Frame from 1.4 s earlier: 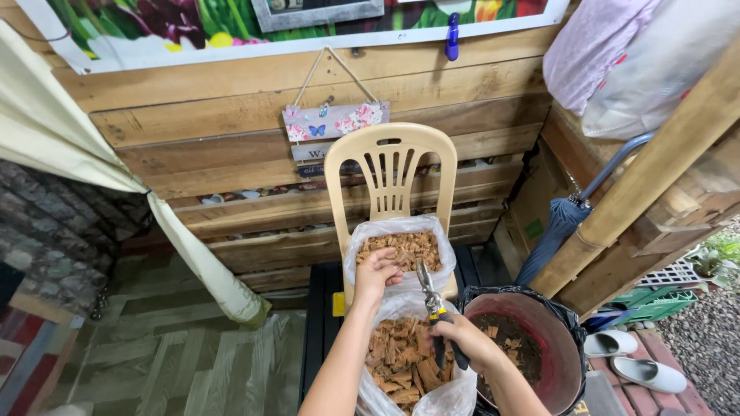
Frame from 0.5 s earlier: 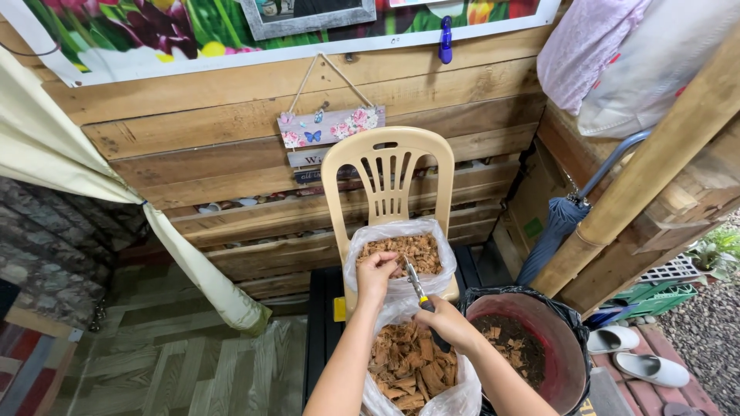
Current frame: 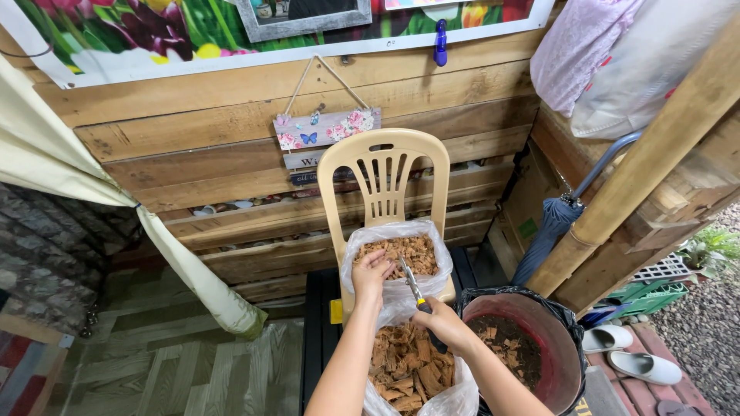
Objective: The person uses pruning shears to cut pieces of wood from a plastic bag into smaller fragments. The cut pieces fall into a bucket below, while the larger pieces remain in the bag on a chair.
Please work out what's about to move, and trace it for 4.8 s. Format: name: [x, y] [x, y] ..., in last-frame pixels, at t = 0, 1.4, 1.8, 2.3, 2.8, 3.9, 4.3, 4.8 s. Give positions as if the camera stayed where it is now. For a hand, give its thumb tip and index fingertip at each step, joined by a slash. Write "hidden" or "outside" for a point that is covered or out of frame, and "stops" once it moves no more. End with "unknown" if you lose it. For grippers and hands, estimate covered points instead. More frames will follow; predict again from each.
pruning shears with black and yellow handles: [420, 300] [409, 300] [405, 294] [412, 299] [412, 298] [421, 294] [417, 291] [413, 291]
right hand: [415, 318]/[415, 309] [403, 311]/[403, 311] [398, 304]/[399, 306] [405, 311]/[405, 311] [405, 310]/[406, 308] [416, 306]/[414, 308] [413, 302]/[411, 302] [409, 303]/[409, 309]

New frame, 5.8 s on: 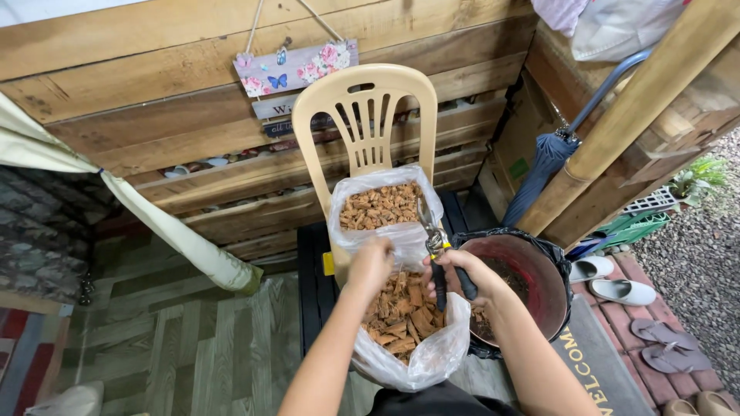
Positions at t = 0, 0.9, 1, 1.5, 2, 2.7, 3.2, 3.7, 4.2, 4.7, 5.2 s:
pruning shears with black and yellow handles: [438, 247] [437, 264] [439, 262] [429, 272] [426, 271] [411, 244] [407, 244] [414, 242] [411, 240] [410, 245] [409, 246]
brown wood chip: hidden [407, 276] [403, 274] [377, 249] [382, 222] [386, 205] [386, 212] [386, 208] [390, 211] [391, 215] [384, 210]
left hand: [393, 257]/[394, 255] [401, 277]/[407, 273] [401, 275]/[404, 271] [377, 254]/[381, 246] [377, 228]/[375, 217] [389, 206]/[388, 200] [386, 211]/[386, 207] [379, 206]/[379, 201] [387, 207]/[388, 203] [388, 212]/[389, 209] [381, 205]/[381, 199]
right hand: [441, 260]/[427, 264] [438, 277]/[427, 275] [438, 276]/[427, 272] [430, 291]/[417, 283] [430, 290]/[415, 275] [404, 257]/[404, 257] [401, 256]/[402, 259] [409, 257]/[406, 259] [405, 253]/[404, 254] [405, 258]/[409, 263] [405, 261]/[400, 260]

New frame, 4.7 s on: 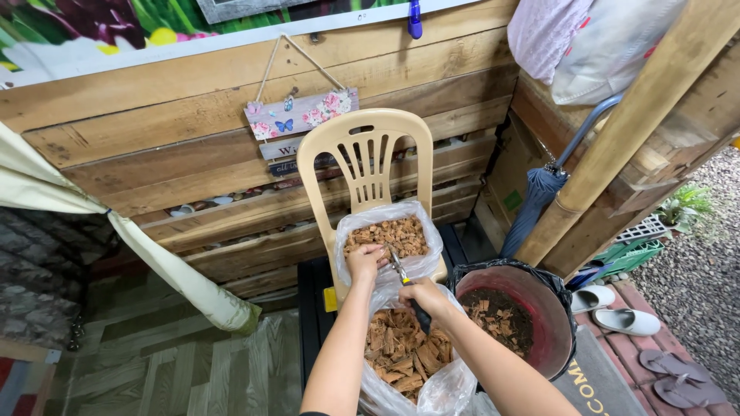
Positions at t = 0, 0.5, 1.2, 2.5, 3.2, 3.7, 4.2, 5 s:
pruning shears with black and yellow handles: [406, 282] [405, 283] [404, 284] [397, 287] [436, 280] [446, 295] [428, 303] [434, 307]
left hand: [382, 249]/[383, 246] [375, 242]/[374, 236] [382, 254]/[384, 250] [375, 259]/[376, 254] [381, 273]/[380, 261] [415, 335]/[408, 322] [402, 318]/[396, 311] [400, 310]/[405, 304]
right hand: [401, 296]/[406, 300] [401, 299]/[396, 297] [403, 297]/[405, 304] [393, 299]/[397, 304] [441, 288]/[425, 295] [449, 305]/[434, 307] [430, 315]/[413, 309] [436, 323]/[421, 308]

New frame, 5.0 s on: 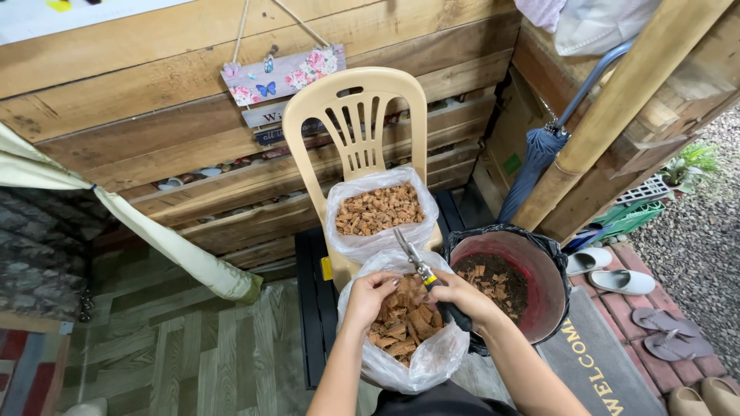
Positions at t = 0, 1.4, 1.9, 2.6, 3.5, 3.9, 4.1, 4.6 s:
pruning shears with black and yellow handles: [429, 280] [397, 245] [391, 243] [395, 238] [393, 240] [393, 239] [393, 241] [393, 248]
brown wood chip: [404, 283] [377, 215] [375, 221] [373, 210] [374, 211] [375, 213] [377, 215] [370, 209]
left hand: [395, 283]/[400, 276] [373, 211]/[376, 214] [370, 216]/[373, 218] [365, 203]/[368, 200] [371, 206]/[373, 202] [373, 211]/[375, 208] [374, 215]/[375, 212] [364, 207]/[365, 203]
right hand: [431, 296]/[416, 281] [390, 256]/[393, 257] [385, 254]/[389, 261] [390, 251]/[384, 254] [390, 258]/[387, 250] [388, 255]/[389, 257] [389, 256]/[390, 262] [389, 262]/[387, 260]

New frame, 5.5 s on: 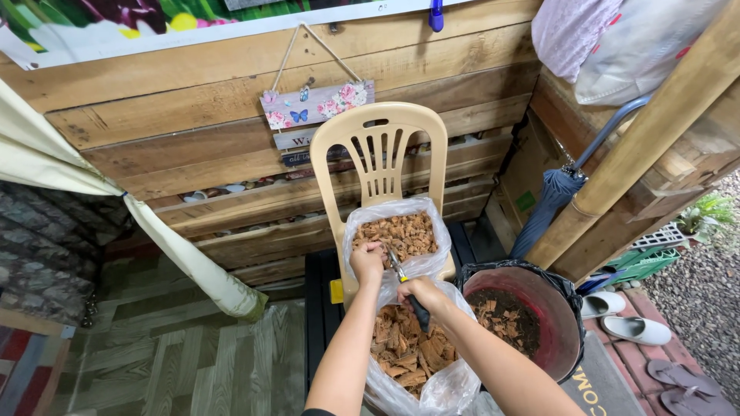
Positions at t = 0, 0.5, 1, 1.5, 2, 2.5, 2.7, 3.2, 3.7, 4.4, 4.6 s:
pruning shears with black and yellow handles: [404, 280] [445, 304] [434, 343] [465, 321] [457, 326] [447, 320] [448, 316] [450, 310] [465, 300] [431, 308] [424, 297]
flat brown wood chip: hidden hidden hidden hidden [414, 316] [407, 317] [413, 315] [418, 319] [415, 325] [397, 246] [396, 242]
left hand: [380, 246]/[381, 243] [394, 292]/[394, 269] [407, 330]/[388, 291] [399, 336]/[412, 324] [423, 326]/[415, 310] [398, 312]/[400, 310] [400, 314]/[398, 320] [405, 310]/[404, 314] [414, 329]/[417, 322] [391, 254]/[393, 241] [389, 246]/[388, 237]
right hand: [400, 294]/[404, 299] [446, 316]/[433, 316] [430, 361]/[427, 353] [467, 333]/[449, 325] [457, 336]/[444, 332] [447, 331]/[433, 327] [448, 327]/[432, 322] [456, 327]/[432, 312] [473, 319]/[444, 298] [426, 327]/[418, 300] [418, 312]/[414, 297]

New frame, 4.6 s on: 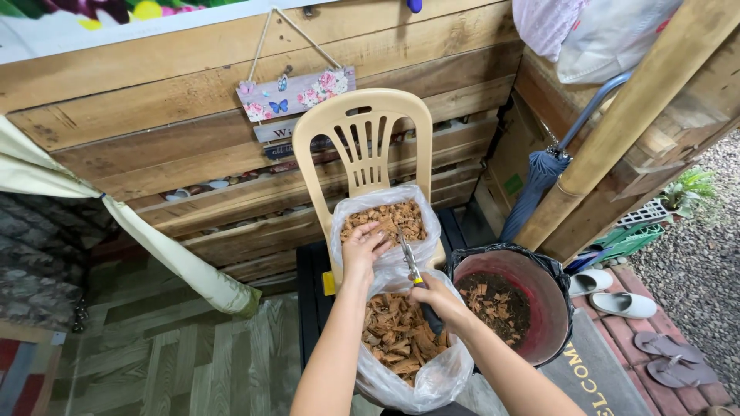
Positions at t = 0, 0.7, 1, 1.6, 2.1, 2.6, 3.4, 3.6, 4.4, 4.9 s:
pruning shears with black and yellow handles: [417, 281] [407, 273] [404, 273] [404, 271] [401, 272] [401, 266] [398, 256] stops
right hand: [412, 295]/[408, 281] [402, 287]/[397, 275] [398, 289]/[396, 279] [395, 280]/[399, 283] [395, 282]/[397, 288] [395, 278]/[395, 282] [393, 266]/[396, 272] stops

